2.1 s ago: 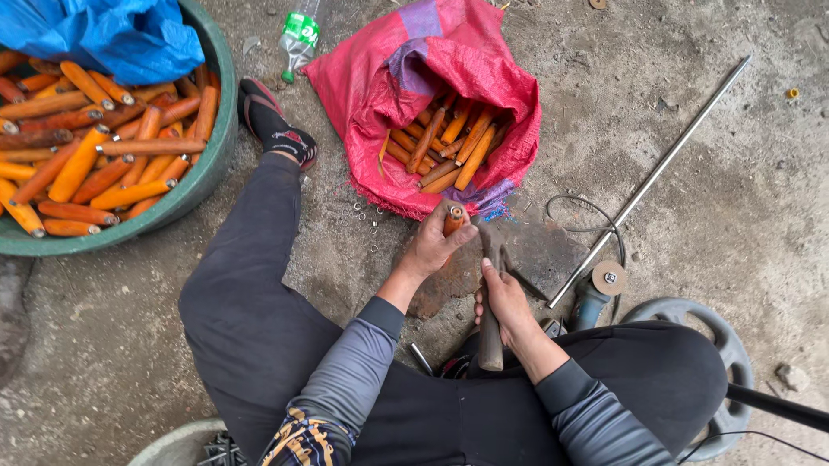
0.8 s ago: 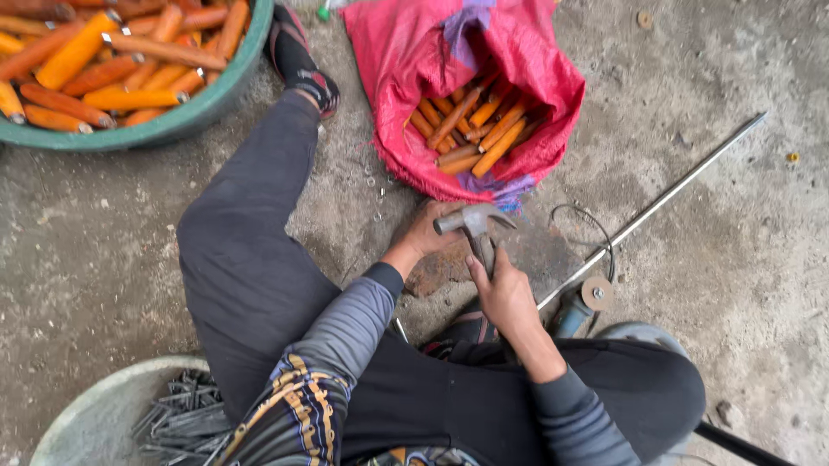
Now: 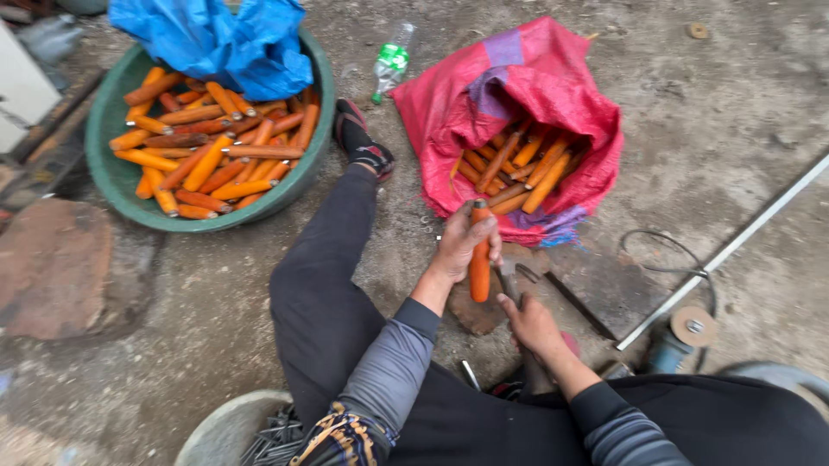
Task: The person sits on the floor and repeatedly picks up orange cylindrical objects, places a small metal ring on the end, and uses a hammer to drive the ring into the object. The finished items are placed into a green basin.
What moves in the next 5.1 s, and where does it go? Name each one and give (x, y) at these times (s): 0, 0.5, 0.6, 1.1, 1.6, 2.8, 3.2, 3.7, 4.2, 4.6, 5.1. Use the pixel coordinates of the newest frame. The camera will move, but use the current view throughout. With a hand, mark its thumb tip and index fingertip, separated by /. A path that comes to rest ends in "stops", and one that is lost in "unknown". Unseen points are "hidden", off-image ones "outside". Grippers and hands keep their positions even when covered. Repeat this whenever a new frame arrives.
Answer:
claw hammer: (517, 311) (503, 309) (507, 311) (499, 305) (501, 305) (532, 308) (527, 309) (609, 295) (565, 296) (558, 306) (567, 307)
dark orange wooden handle: (479, 255) (378, 193) (330, 171) (361, 231) (298, 211) (494, 292) (483, 259) (522, 259) (528, 270) hidden hidden
left hand: (493, 219)/(489, 215) (385, 204)/(381, 186) (343, 181)/(335, 151) (367, 190)/(366, 169) (315, 171)/(303, 152) (493, 268)/(497, 265) (505, 257)/(495, 268) (541, 268)/(526, 268) (540, 274)/(539, 262) (542, 277)/(538, 265) (548, 280)/(544, 262)
right hand: (503, 297)/(518, 311) (487, 314)/(502, 304) (488, 315)/(502, 303) (477, 312)/(491, 301) (477, 314)/(489, 301) (496, 321)/(500, 312) (518, 325)/(538, 311) (588, 310)/(593, 317) (552, 310)/(571, 311) (541, 310)/(558, 319) (546, 311)/(568, 320)

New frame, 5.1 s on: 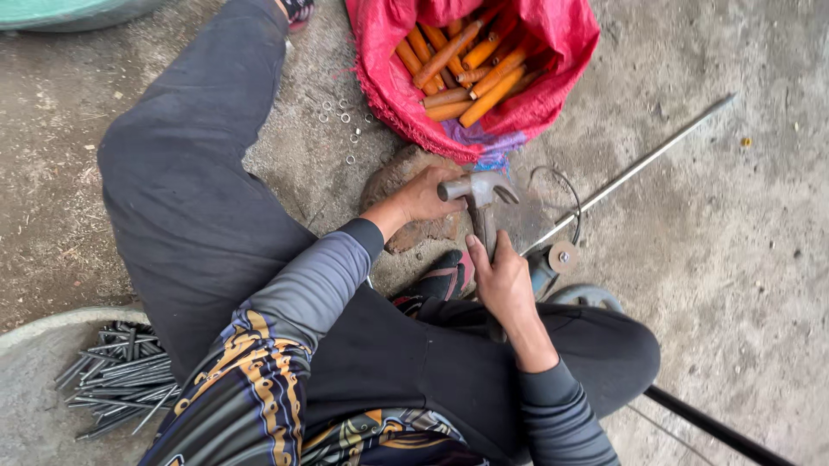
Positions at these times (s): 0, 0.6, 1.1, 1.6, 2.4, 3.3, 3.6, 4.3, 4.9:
claw hammer: (486, 237) (481, 231) (479, 230) (474, 228) (412, 225) (410, 251) stops
dark orange wooden handle: hidden hidden hidden (435, 194) hidden outside stops
yellow-orange wooden handle: hidden hidden hidden hidden hidden hidden (354, 91) (429, 199) (421, 214)
left hand: (467, 204)/(467, 184) (462, 201)/(461, 183) (459, 203)/(459, 186) (472, 179)/(463, 164) outside (365, 92)/(357, 87) (399, 74)/(386, 78) (337, 93)/(345, 139) (361, 158)/(343, 177)
right hand: (468, 238)/(484, 249) (465, 234)/(485, 240) (463, 230)/(483, 237) (468, 217)/(469, 238) (412, 237)/(429, 225) (395, 257)/(401, 243) (395, 264)/(401, 247) (434, 213)/(442, 193) (436, 189)/(423, 191)

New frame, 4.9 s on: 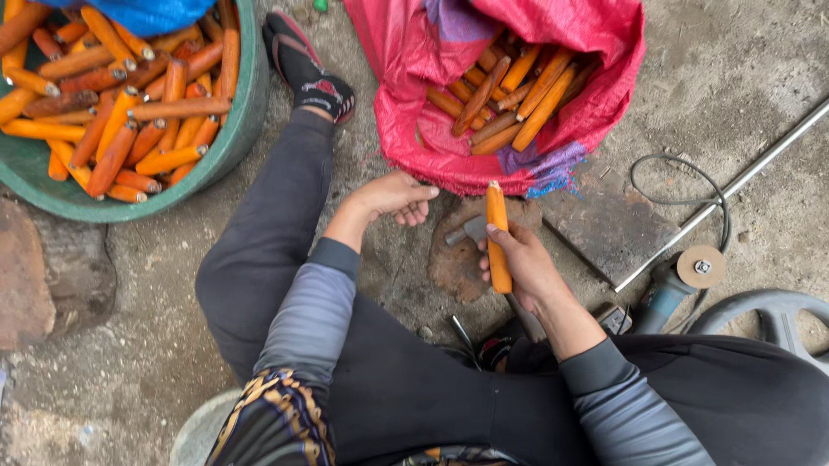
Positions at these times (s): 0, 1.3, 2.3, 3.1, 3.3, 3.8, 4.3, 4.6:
yellow-orange wooden handle: (497, 238) (555, 107) stops
bright orange wooden handle: hidden hidden (547, 98) (515, 209) (511, 204) (483, 214) (462, 254) (467, 256)
red woven sack: (503, 88) hidden (536, 102) stops
small metal ring: hidden hidden hidden hidden (419, 205) (412, 187) (429, 212) (432, 219)
right hand: (495, 218)/(489, 217) (487, 218)/(499, 197) (502, 203)/(543, 169) (492, 237)/(510, 236) (492, 237)/(511, 237) (480, 241)/(495, 226) (464, 277)/(480, 254) (469, 281)/(486, 257)

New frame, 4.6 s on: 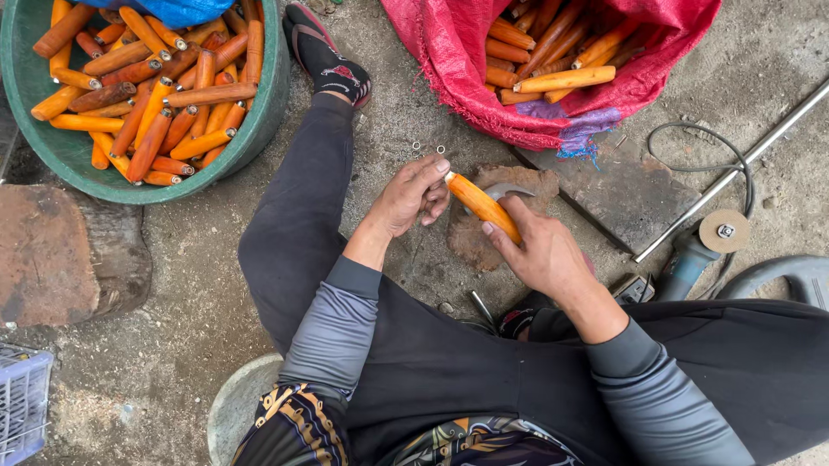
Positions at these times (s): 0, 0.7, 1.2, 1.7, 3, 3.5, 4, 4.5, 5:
claw hammer: (508, 202) (508, 202) (512, 211) (574, 222) (598, 222) (591, 214) (593, 204) (582, 216) (560, 212)
bright orange wooden handle: (483, 208) (485, 207) (454, 156) (521, 166) (535, 167) (534, 164) (539, 161) (511, 173) (522, 157)
small metal ring: (448, 176) (451, 149) (452, 130) (530, 160) (547, 161) (546, 160) (551, 157) (533, 128) hidden
left hand: (444, 162)/(442, 179) (462, 164)/(459, 179) (482, 138)/(470, 149) (544, 169)/(532, 168) (554, 175)/(546, 165) (553, 175)/(551, 159) (554, 173)/(549, 158) (544, 153)/(537, 137) (548, 170)/(539, 162)
right hand: (487, 230)/(501, 208) (485, 225)/(497, 205) (503, 227)/(535, 211) (563, 217)/(580, 230) (565, 219)/(598, 221) (566, 220)/(595, 215) (566, 213)/(603, 207) (573, 201)/(585, 221) (552, 208)/(574, 224)

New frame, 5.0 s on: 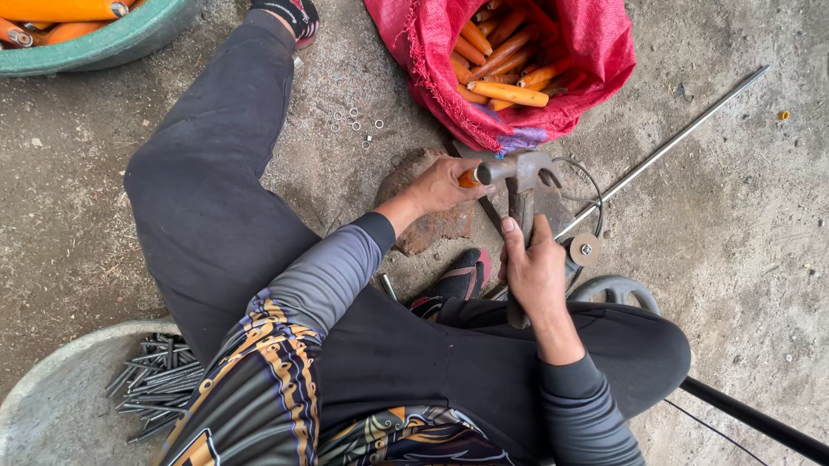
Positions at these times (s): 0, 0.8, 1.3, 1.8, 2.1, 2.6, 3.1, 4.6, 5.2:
claw hammer: (521, 223) (504, 221) (496, 220) (506, 244) (499, 246) (507, 229) (489, 225) (491, 224) (506, 243)
small metal ring: hidden hidden hidden (479, 116) (497, 117) (465, 177) hidden hidden (484, 135)
left hand: (489, 193)/(480, 185) (486, 191)/(488, 174) (482, 196)/(490, 171) (481, 148)/(478, 140) (488, 142)/(504, 146) (480, 191)/(474, 186) (475, 199)/(480, 177) (478, 197)/(477, 169) (484, 155)/(486, 150)
right hand: (508, 220)/(516, 238) (495, 215)/(516, 222) (481, 220)/(504, 227) (507, 214)/(498, 239) (496, 215)/(488, 240) (500, 218)/(501, 237) (476, 224)/(499, 230) (479, 223)/(498, 229) (511, 215)/(497, 240)

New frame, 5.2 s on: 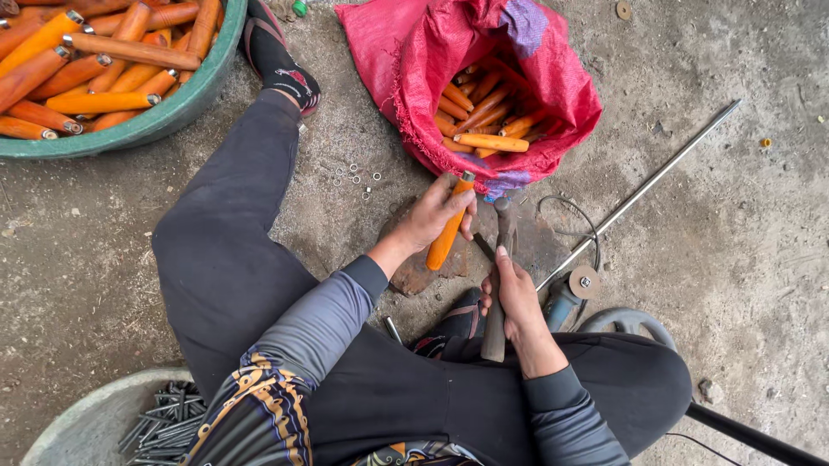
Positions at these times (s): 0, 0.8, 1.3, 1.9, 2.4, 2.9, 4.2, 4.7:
claw hammer: (500, 274) (438, 275) (433, 273) (441, 292) stops
bright orange wooden handle: (449, 223) (235, 120) (84, 41) stops
orange wooden handle: hidden hidden hidden hidden hidden (573, 159) (456, 257) (451, 249)
small metal ring: (468, 177) (304, 128) (135, 59) stops
small metal ring: hidden hidden hidden hidden (350, 186) hidden (436, 234) (435, 223)
left hand: (469, 195)/(471, 190) (296, 150)/(295, 125) (339, 168)/(332, 150) (362, 217)/(358, 197) (366, 204)/(360, 200) (384, 175)/(385, 180) (432, 225)/(436, 228) (450, 236)/(450, 225)
right hand: (502, 247)/(491, 271) (439, 274)/(455, 258) (434, 270)/(448, 258) (461, 205)/(465, 208) (457, 124)/(472, 121) (591, 133)/(586, 131) (452, 273)/(463, 240) (440, 268)/(455, 234)

